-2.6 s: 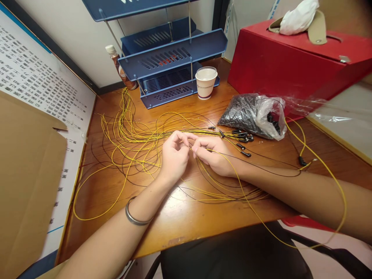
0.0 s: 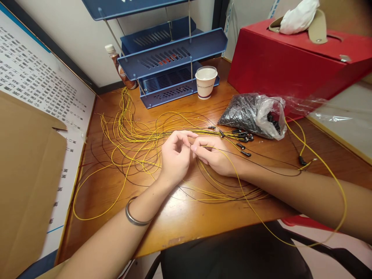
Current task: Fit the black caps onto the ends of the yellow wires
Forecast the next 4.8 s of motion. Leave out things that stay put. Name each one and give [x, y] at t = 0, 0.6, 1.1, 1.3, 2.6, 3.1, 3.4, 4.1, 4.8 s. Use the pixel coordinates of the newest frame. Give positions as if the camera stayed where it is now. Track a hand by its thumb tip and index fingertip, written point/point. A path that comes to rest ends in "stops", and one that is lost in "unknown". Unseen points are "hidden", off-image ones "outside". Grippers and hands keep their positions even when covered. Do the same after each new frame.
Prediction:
left hand: [191, 146]/[188, 148] [191, 145]/[187, 147] [190, 143]/[186, 146] [188, 142]/[192, 144] [192, 142]/[188, 151] [191, 142]/[185, 150] [183, 143]/[182, 146] [182, 148]/[183, 157] [184, 148]/[188, 157]

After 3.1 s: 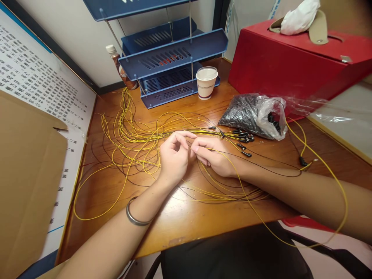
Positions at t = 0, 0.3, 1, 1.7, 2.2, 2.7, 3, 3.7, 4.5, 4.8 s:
left hand: [191, 142]/[186, 151] [184, 143]/[182, 146] [183, 148]/[184, 157] [184, 149]/[188, 157] [187, 147]/[185, 153] [184, 150]/[187, 160] [186, 154]/[189, 163] [199, 134]/[192, 154] [180, 127]/[185, 145] [196, 133]/[193, 137]
right hand: [194, 148]/[198, 160] [195, 147]/[195, 158] [195, 144]/[196, 155] [195, 145]/[196, 155] [195, 145]/[196, 156] [195, 145]/[195, 155] [195, 145]/[197, 156] [194, 143]/[206, 156] [196, 143]/[197, 154] [194, 145]/[199, 158]

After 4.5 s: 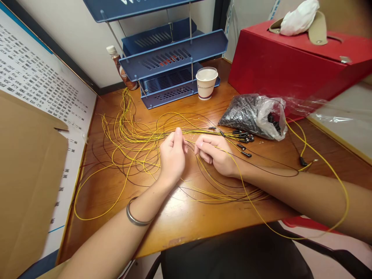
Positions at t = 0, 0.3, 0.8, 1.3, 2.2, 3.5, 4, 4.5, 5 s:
left hand: [180, 127]/[185, 145] [196, 134]/[193, 137] [183, 127]/[190, 139] [192, 131]/[192, 141] [190, 129]/[189, 140] [195, 131]/[191, 153] [193, 131]/[195, 153] [182, 125]/[185, 152] [196, 130]/[193, 159]
right hand: [196, 143]/[197, 154] [194, 145]/[199, 158] [194, 150]/[202, 162] [195, 151]/[204, 163] [197, 152]/[205, 162] [199, 149]/[205, 159] [198, 146]/[204, 159] [196, 144]/[206, 157] [194, 144]/[202, 159]

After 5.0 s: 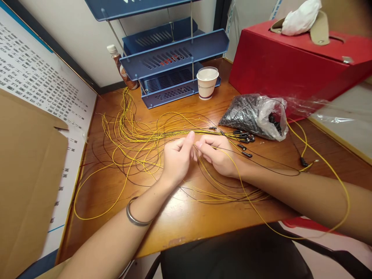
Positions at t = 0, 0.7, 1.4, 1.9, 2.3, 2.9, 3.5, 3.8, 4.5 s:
left hand: [197, 130]/[193, 159] [180, 124]/[184, 150] [196, 132]/[196, 158] [184, 128]/[192, 154] [198, 134]/[195, 159] [185, 126]/[188, 152] [198, 132]/[194, 159] [202, 134]/[196, 159] [202, 135]/[198, 157]

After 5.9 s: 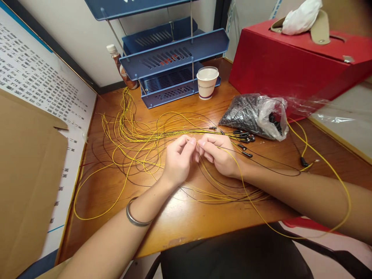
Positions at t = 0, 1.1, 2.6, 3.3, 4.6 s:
right hand: [197, 142]/[202, 158] [198, 139]/[205, 157] [196, 140]/[204, 157] [197, 144]/[214, 167] [196, 145]/[209, 164]

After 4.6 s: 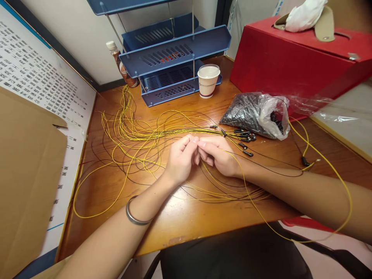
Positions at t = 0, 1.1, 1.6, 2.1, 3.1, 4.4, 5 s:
yellow and black wire pair: [244, 178] [244, 179] [244, 179] [244, 179] [244, 179] [241, 174] [241, 170]
right hand: [197, 143]/[209, 163] [196, 143]/[213, 165] [197, 143]/[211, 163] [196, 142]/[213, 163] [196, 142]/[210, 162] [195, 140]/[209, 155] [195, 134]/[208, 150]

